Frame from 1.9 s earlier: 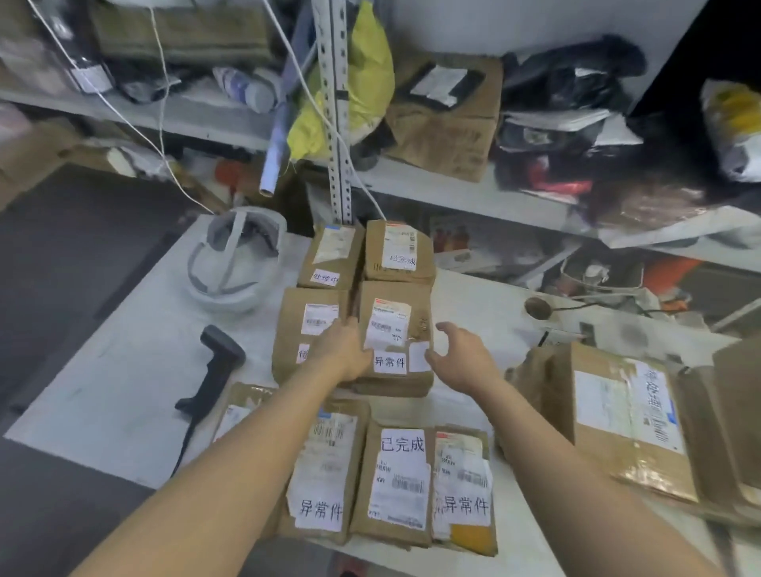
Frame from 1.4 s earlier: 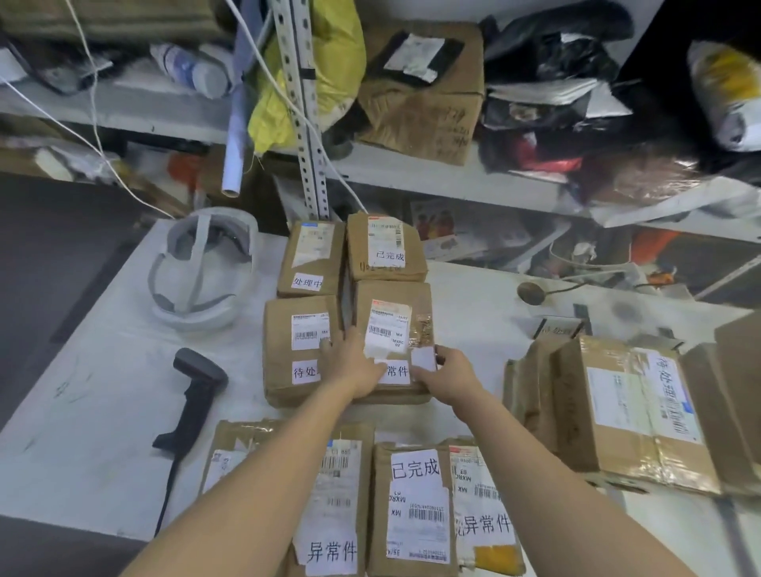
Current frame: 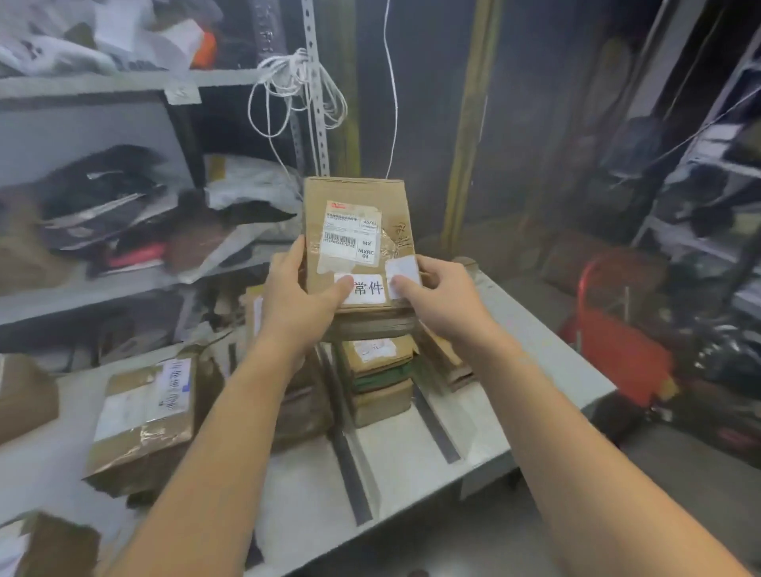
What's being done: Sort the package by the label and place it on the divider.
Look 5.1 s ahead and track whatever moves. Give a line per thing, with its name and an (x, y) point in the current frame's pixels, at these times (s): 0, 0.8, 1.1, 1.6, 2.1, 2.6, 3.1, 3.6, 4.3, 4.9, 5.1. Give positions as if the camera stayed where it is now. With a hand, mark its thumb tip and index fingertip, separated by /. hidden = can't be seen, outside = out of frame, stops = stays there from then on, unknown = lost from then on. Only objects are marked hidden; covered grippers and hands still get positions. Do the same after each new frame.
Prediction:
large cardboard box labeled 异常件: (360, 252) (458, 294) (462, 295) (456, 303) stops
large cardboard box labeled 待处理: outside outside outside outside outside outside outside outside outside (138, 385) (137, 387)
left hand: (350, 274)/(326, 231) (474, 302)/(452, 279) (472, 299)/(451, 286) (337, 347)/(307, 310) outside outside outside outside outside (72, 415)/(75, 382) (57, 413)/(55, 381)
right hand: (397, 278)/(386, 267) (495, 297)/(485, 293) (500, 295)/(493, 286) (374, 326)/(360, 302) (47, 471)/(45, 420) outside outside outside outside (114, 395)/(139, 367) (113, 391)/(131, 369)

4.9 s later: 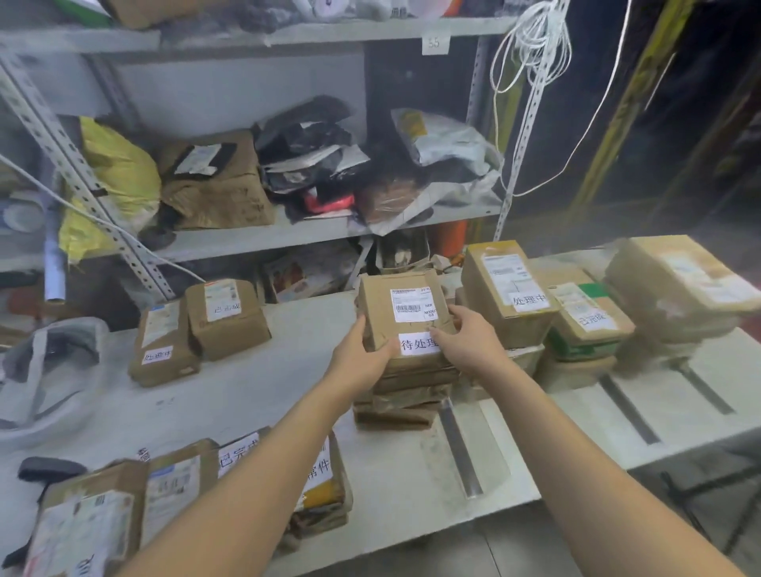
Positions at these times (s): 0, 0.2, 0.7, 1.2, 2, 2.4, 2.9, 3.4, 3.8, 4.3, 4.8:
large cardboard box labeled 已完成: (226, 315) (226, 315) (226, 315) (227, 310) (236, 287) (280, 218) (495, 200) (616, 229) (607, 268) stops
left hand: (401, 338)/(382, 310) (393, 334)/(367, 307) (226, 318)/(207, 289) (190, 319)/(181, 309) (205, 300)/(196, 280) (250, 240)/(239, 215) (501, 208)/(485, 178) (627, 227)/(595, 206) (628, 265)/(594, 248) (637, 257)/(598, 225) (420, 307)/(374, 261)
right hand: (432, 326)/(436, 305) (432, 322)/(433, 306) (286, 314)/(292, 284) (233, 307)/(241, 291) (236, 292)/(239, 289) (290, 226)/(297, 224) (561, 204)/(556, 219) (684, 224)/(682, 240) (667, 263)/(669, 274) (650, 257)/(643, 240) (463, 298)/(442, 264)

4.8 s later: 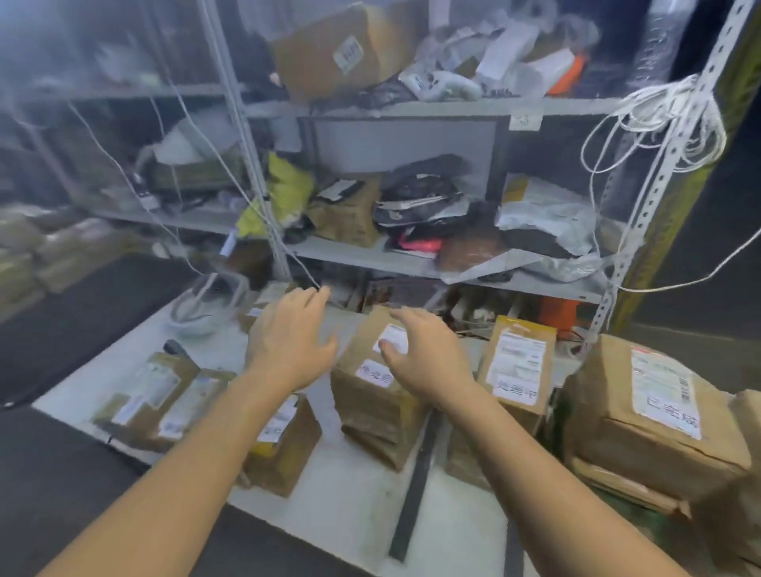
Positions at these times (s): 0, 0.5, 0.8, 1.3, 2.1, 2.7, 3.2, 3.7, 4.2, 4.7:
flat cardboard box labeled 处理中: (266, 302) (266, 302) (266, 302) (269, 304) (280, 273) (338, 248) (464, 288) (529, 333) (523, 337) (523, 337)
left hand: (341, 327)/(325, 280) (170, 313)/(172, 291) (178, 306)/(182, 286) (230, 303)/(229, 304) (237, 274)/(244, 264) (264, 267)/(274, 239) (414, 308)/(415, 287) (502, 345)/(492, 328) (487, 346)/(464, 304) (261, 369)/(253, 324)
right hand: (382, 336)/(390, 305) (220, 322)/(238, 301) (232, 311)/(248, 297) (253, 302)/(269, 306) (245, 277)/(248, 275) (282, 282)/(294, 275) (446, 323)/(461, 311) (534, 355)/(549, 351) (529, 359)/(552, 338) (325, 372)/(335, 342)

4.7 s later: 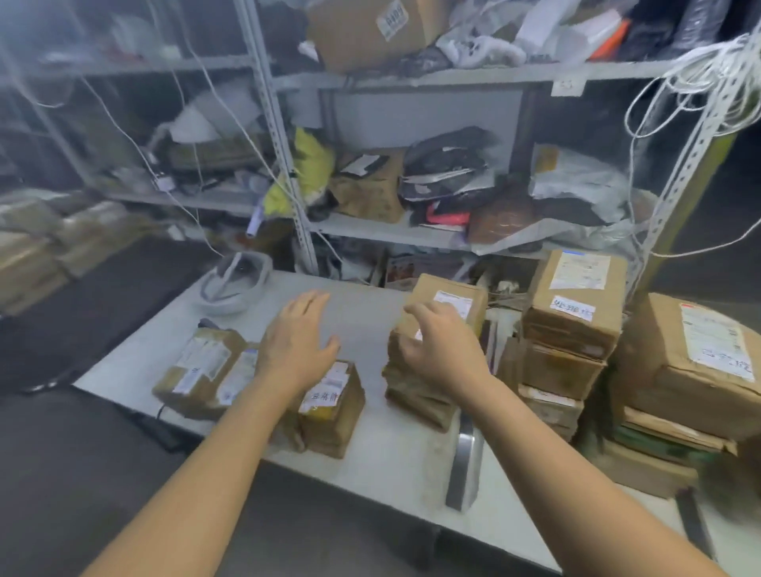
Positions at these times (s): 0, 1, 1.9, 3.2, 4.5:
small cardboard box labeled 已完成: (291, 404) (291, 378) (296, 372) (643, 548) (669, 541)
small yellow-taped box labeled 异常件: (329, 404) (333, 388) (335, 393) outside outside
left hand: (337, 330)/(323, 288) (278, 392)/(247, 358) (289, 399)/(260, 360) outside/(623, 549) outside/(680, 550)
right hand: (402, 330)/(406, 302) (297, 394)/(325, 387) (296, 405)/(321, 401) outside outside

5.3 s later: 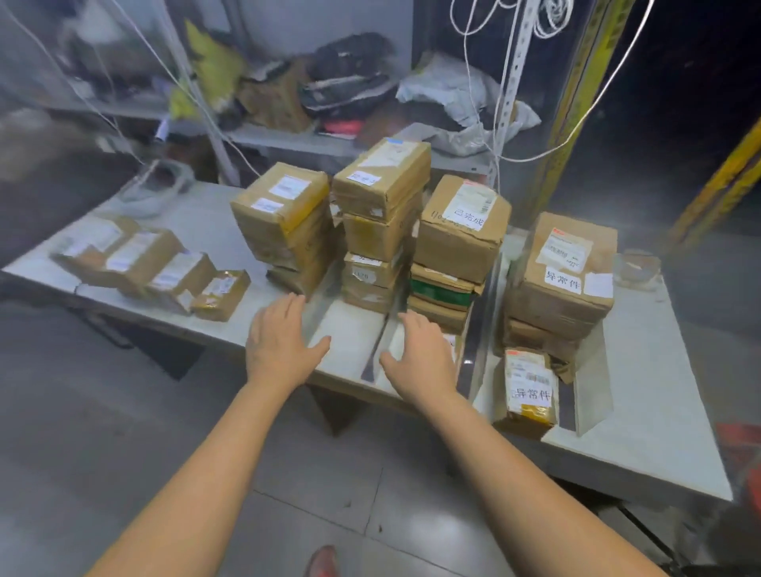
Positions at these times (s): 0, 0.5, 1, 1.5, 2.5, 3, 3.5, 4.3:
clear-taped cardboard box labeled 已完成: (93, 246) (93, 246) (93, 246) (100, 239) (71, 218) (109, 202) (254, 263) (441, 328)
narrow cardboard box labeled 异常件: (139, 259) (139, 259) (139, 259) (146, 254) (146, 239) (179, 225) (331, 312) (539, 372)
left hand: (330, 334)/(303, 296) (87, 301)/(55, 267) (50, 257)/(23, 239) (81, 248)/(69, 237) (34, 231)/(23, 216) (64, 228)/(54, 206) (207, 311)/(198, 266) (451, 362)/(410, 326)
right hand: (383, 346)/(399, 311) (177, 302)/(198, 272) (124, 264)/(143, 242) (93, 257)/(132, 244) (82, 240)/(126, 241) (102, 233)/(156, 230) (246, 329)/(300, 333) (510, 393)/(556, 389)

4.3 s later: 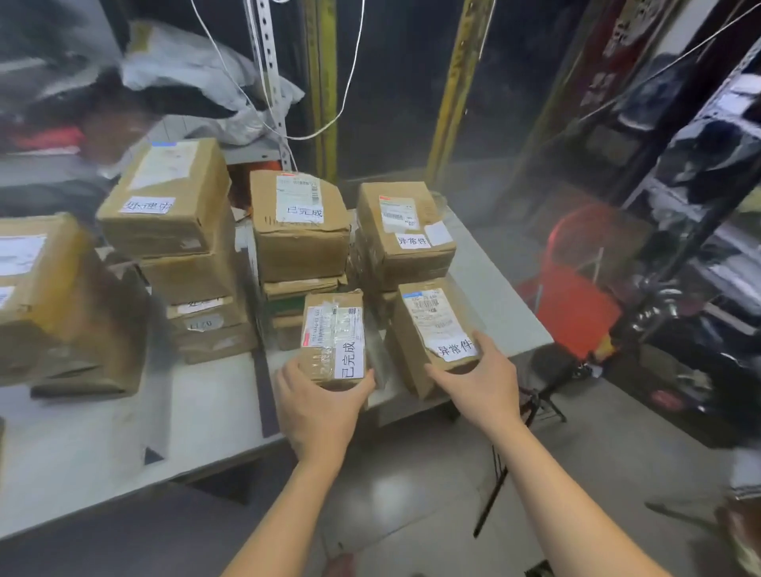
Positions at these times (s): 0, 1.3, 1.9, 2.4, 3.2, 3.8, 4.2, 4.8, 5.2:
small white box labeled 待处理: outside outside outside outside outside outside outside (4, 462) (12, 450)
small yellow-taped box labeled 处理中: outside outside outside outside outside outside (72, 438) (186, 401) (185, 401)
left hand: (370, 369)/(305, 356) (272, 407)/(212, 374) outside outside outside outside outside (56, 495)/(1, 494) (75, 473)/(15, 472)
right hand: (435, 365)/(462, 339) (351, 384)/(355, 328) outside outside outside outside (26, 489)/(118, 435) (166, 433)/(221, 399) (172, 439)/(227, 393)

